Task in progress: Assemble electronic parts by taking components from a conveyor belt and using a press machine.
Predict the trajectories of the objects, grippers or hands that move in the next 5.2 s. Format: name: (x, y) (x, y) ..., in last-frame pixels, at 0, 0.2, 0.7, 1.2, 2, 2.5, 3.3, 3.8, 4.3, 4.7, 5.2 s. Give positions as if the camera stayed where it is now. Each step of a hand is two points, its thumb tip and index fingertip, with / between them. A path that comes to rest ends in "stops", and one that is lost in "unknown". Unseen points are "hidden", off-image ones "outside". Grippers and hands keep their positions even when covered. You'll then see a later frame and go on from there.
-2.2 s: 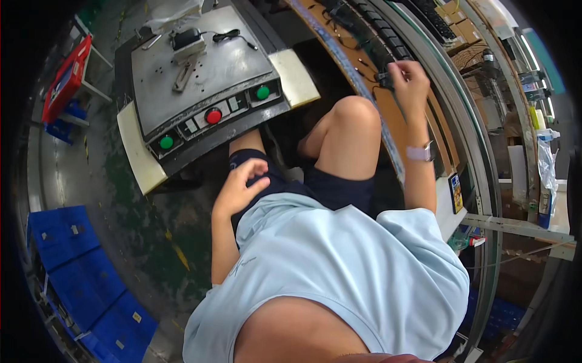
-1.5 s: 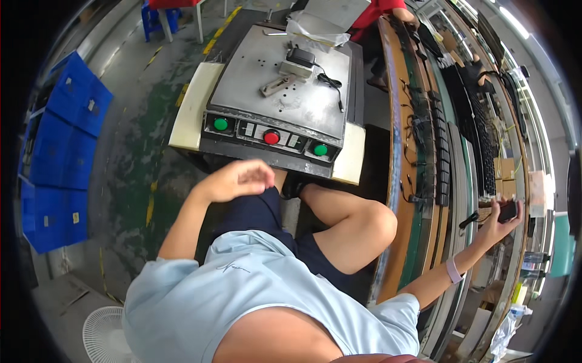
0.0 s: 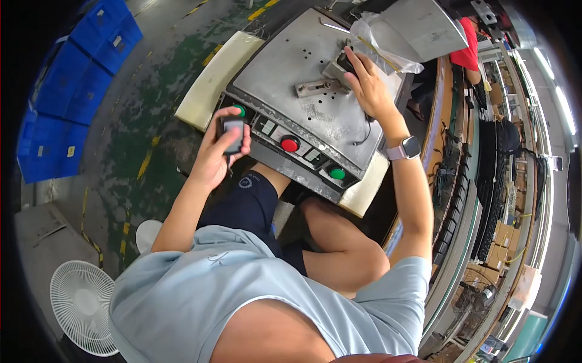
black power adapter with cable: (233, 136) (229, 121) (412, 171) hidden hidden hidden hidden hidden hidden hidden hidden
black power adapter with cable: (346, 62) (346, 65) hidden hidden (353, 62) (231, 146) (427, 184) hidden hidden hidden hidden
black power adapter with cable: hidden hidden (437, 255) (437, 255) (510, 252) (346, 59) hidden hidden (347, 62) (342, 61) (230, 131)
black power adapter with cable: hidden hidden hidden hidden hidden hidden (437, 236) (437, 236) (486, 272) (450, 143) (343, 61)
left hand: (237, 136)/(242, 113) (238, 124)/(232, 106) (361, 158)/(378, 110) (282, 199)/(286, 198) (340, 61)/(351, 33) (229, 136)/(236, 107) (334, 165)/(348, 133) (296, 203)/(304, 194) (307, 75)/(308, 66) (330, 64)/(342, 38) (243, 135)/(236, 113)
right hand: (340, 86)/(349, 55) (345, 152)/(351, 99) (388, 187)/(391, 170) (444, 284)/(446, 289) (501, 241)/(516, 236) (344, 70)/(346, 50) (401, 194)/(408, 179) (447, 268)/(450, 276) (477, 263)/(493, 263) (439, 145)/(449, 128) (337, 81)/(347, 51)

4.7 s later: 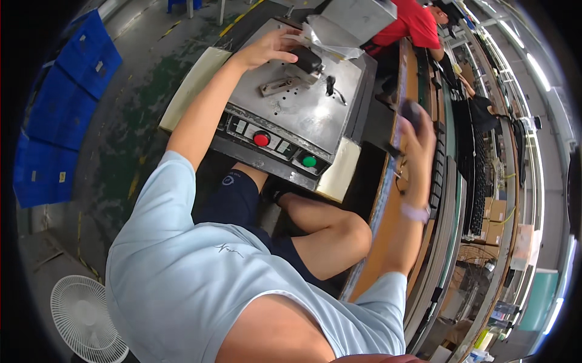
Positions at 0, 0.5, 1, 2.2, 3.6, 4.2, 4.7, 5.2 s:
black power adapter with cable: (306, 60) (212, 131) (289, 127) (464, 193) hidden hidden hidden hidden
black power adapter with cable: (411, 115) (305, 58) (321, 63) hidden (259, 72) (213, 117) (407, 153) hidden
black power adapter with cable: hidden hidden hidden (434, 219) (358, 79) (314, 63) stops
left hand: (295, 63)/(305, 40) (223, 133)/(216, 115) (279, 127)/(282, 109) (239, 170)/(243, 158) (250, 72)/(268, 55) (222, 127)/(218, 111) (269, 143)/(283, 122) (268, 180)/(277, 172)
right hand: (404, 122)/(413, 106) (305, 79)/(312, 52) (281, 168)/(293, 126) (454, 202)/(467, 201) (357, 87)/(366, 74) (314, 161)/(311, 115) (407, 172)/(407, 165) (438, 216)/(441, 226)

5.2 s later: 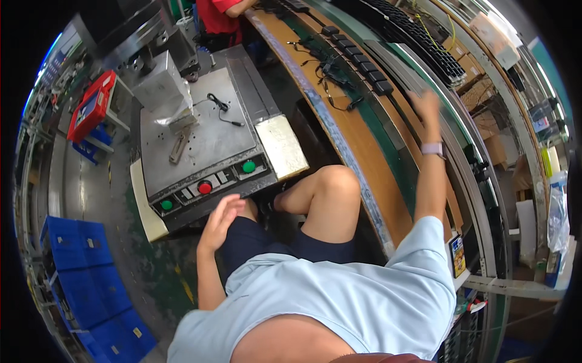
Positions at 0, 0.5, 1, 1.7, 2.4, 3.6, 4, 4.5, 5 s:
black power adapter with cable: (178, 112) (178, 112) (168, 121) (173, 204) (462, 129) hidden hidden hidden hidden
black power adapter with cable: (383, 88) (441, 81) (235, 77) (186, 106) hidden (165, 158) (178, 211) (213, 162) (460, 122)
black power adapter with cable: hidden hidden hidden hidden (419, 143) (231, 82) (189, 105) (176, 121) (183, 113)
left hand: (234, 210)/(239, 197) (172, 141)/(165, 135) (164, 132)/(153, 110) (188, 201)/(176, 191) (247, 214)/(248, 200) (153, 170)/(153, 137) (185, 208)/(172, 202) (204, 171)/(197, 150) (233, 206)/(245, 198)
right hand: (410, 95)/(423, 99) (423, 85)/(434, 72) (235, 89)/(231, 70) (262, 164)/(226, 137) (460, 129)/(467, 130) (229, 91)/(223, 73) (199, 120)/(179, 104) (223, 195)/(207, 168) (451, 118)/(462, 117)

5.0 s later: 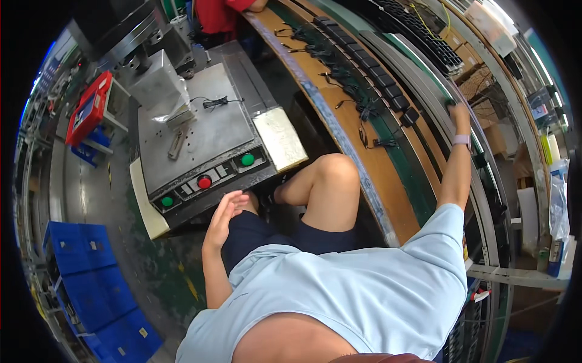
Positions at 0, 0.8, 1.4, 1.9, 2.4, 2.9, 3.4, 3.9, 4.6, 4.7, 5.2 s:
black power adapter with cable: (172, 115) (178, 108) (181, 148) (190, 156) (173, 212) (169, 205) (178, 178) (166, 195) (227, 116) (308, 45) hidden
black power adapter with cable: (409, 117) (378, 40) (225, 115) (218, 136) (190, 93) (171, 110) stops
left hand: (228, 203)/(240, 194) (175, 114)/(160, 101) (197, 151)/(179, 137) (213, 157)/(192, 149) (180, 206)/(167, 201) (177, 202)/(162, 199) (187, 177)/(169, 172) (176, 191)/(160, 188) (195, 185)/(192, 159) (212, 195)/(216, 171) (246, 213)/(250, 201)
right hand: (441, 101)/(452, 99) (365, 54)/(361, 25) (225, 134)/(204, 112) (226, 152)/(207, 133) (196, 94)/(192, 86) (232, 138)/(199, 116) (236, 184)/(197, 151) (234, 174)/(197, 144) (239, 131)/(230, 119) (311, 67)/(309, 51) (424, 100)/(437, 102)

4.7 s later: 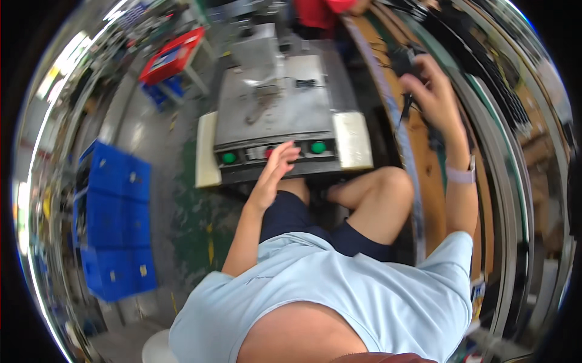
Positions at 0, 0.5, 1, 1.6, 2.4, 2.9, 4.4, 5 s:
black power adapter with cable: (267, 79) (267, 79) (267, 79) (245, 96) (278, 128) (229, 174) (311, 150) (336, 165)
black power adapter with cable: hidden (465, 146) (530, 151) (399, 100) (318, 117) (268, 80) stops
left hand: (282, 163)/(292, 145) (303, 194)/(310, 186) (256, 117)/(257, 111) (247, 99)/(245, 89) (300, 136)/(280, 121) (245, 169)/(238, 167) (238, 158)/(241, 165) (289, 150)/(293, 160)
right hand: (406, 83)/(407, 68) (492, 153)/(503, 159) (520, 148)/(532, 138) (380, 116)/(385, 82) (318, 128)/(316, 107) (279, 82)/(268, 66) (308, 161)/(315, 158) (353, 152)/(320, 157)

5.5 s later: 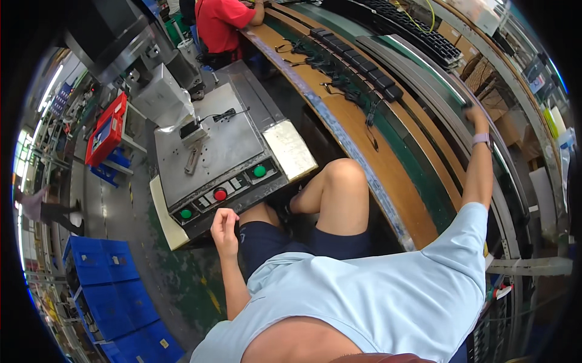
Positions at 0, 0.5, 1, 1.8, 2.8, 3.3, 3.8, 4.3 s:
black power adapter with cable: (393, 93) (386, 84) (331, 79) (226, 211) (240, 201) (242, 222) (241, 223) (230, 200)
left hand: (231, 215)/(234, 218) (253, 220)/(252, 222) (265, 204)/(260, 196) (286, 194)/(257, 162) (255, 200)/(254, 174) (266, 209)/(256, 191) (268, 217)/(253, 201) (253, 190)/(243, 187)
right hand: (463, 104)/(469, 105) (370, 86)/(391, 82) (345, 81)/(366, 42) (272, 202)/(272, 158) (281, 197)/(293, 199) (289, 198)/(287, 193) (269, 221)/(266, 199) (258, 206)/(262, 197)

